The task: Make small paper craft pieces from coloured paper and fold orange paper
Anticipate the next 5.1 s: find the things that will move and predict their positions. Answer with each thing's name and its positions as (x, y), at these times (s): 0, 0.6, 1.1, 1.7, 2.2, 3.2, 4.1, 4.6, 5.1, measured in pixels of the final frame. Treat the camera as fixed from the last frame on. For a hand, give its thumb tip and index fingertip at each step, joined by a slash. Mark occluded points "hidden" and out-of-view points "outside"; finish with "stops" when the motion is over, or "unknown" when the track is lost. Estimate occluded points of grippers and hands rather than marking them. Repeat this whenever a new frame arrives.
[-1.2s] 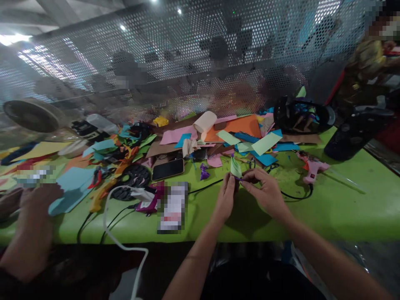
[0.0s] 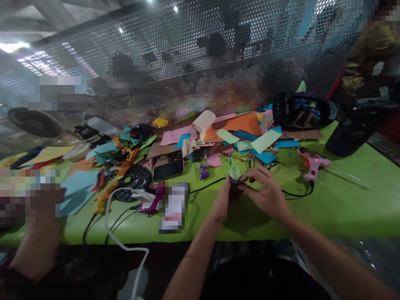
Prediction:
left hand: (232, 175)/(241, 176) (230, 173)/(240, 179) (230, 175)/(238, 182) (230, 174)/(238, 180) (231, 175)/(242, 178) (236, 178)/(239, 173) (229, 174)/(236, 185) (231, 175)/(240, 178) (230, 173)/(240, 179)

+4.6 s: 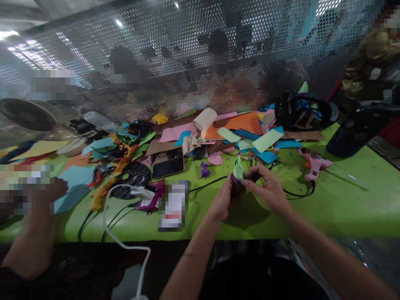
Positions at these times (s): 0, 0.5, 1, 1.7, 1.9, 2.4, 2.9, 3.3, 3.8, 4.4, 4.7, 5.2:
left hand: (233, 173)/(242, 177) (232, 172)/(241, 177) (232, 175)/(237, 185) (235, 176)/(242, 175) (233, 174)/(242, 182) (233, 174)/(240, 185) (234, 174)/(243, 182) (232, 173)/(236, 189) (236, 176)/(238, 183) (229, 169)/(233, 188) stops
right hand: (243, 181)/(246, 179) (243, 180)/(246, 179) (243, 181)/(245, 180) (242, 180)/(246, 178) (244, 180)/(246, 178) (243, 180)/(246, 179) (242, 180)/(248, 181) (245, 180)/(249, 177) (244, 179)/(249, 178) (250, 174)/(253, 176) (242, 180)/(248, 180) (243, 179)/(249, 179)

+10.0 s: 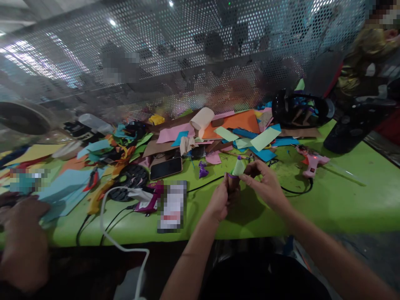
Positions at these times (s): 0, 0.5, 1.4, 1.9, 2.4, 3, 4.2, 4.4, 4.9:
light green paper cone with purple trim: (238, 169) (240, 169) (232, 161) stops
left hand: (228, 169)/(234, 190) (230, 172)/(232, 190) (228, 173)/(235, 179) (228, 175)/(235, 176) (230, 175)/(235, 173) (232, 175)/(234, 169) (236, 177)/(236, 174) (235, 177)/(235, 176) (236, 177)/(233, 175)
right hand: (240, 175)/(246, 175) (239, 176)/(245, 170) (239, 195)/(237, 188) (237, 196)/(236, 189) stops

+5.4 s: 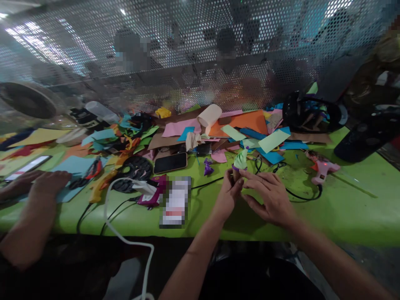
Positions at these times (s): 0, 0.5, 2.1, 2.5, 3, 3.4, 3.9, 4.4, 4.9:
left hand: (245, 178)/(240, 173) (243, 177)/(239, 176) (245, 182)/(241, 179) (242, 184)/(239, 178) (239, 183)/(239, 176) (237, 183)/(238, 176) (240, 180)/(240, 173) stops

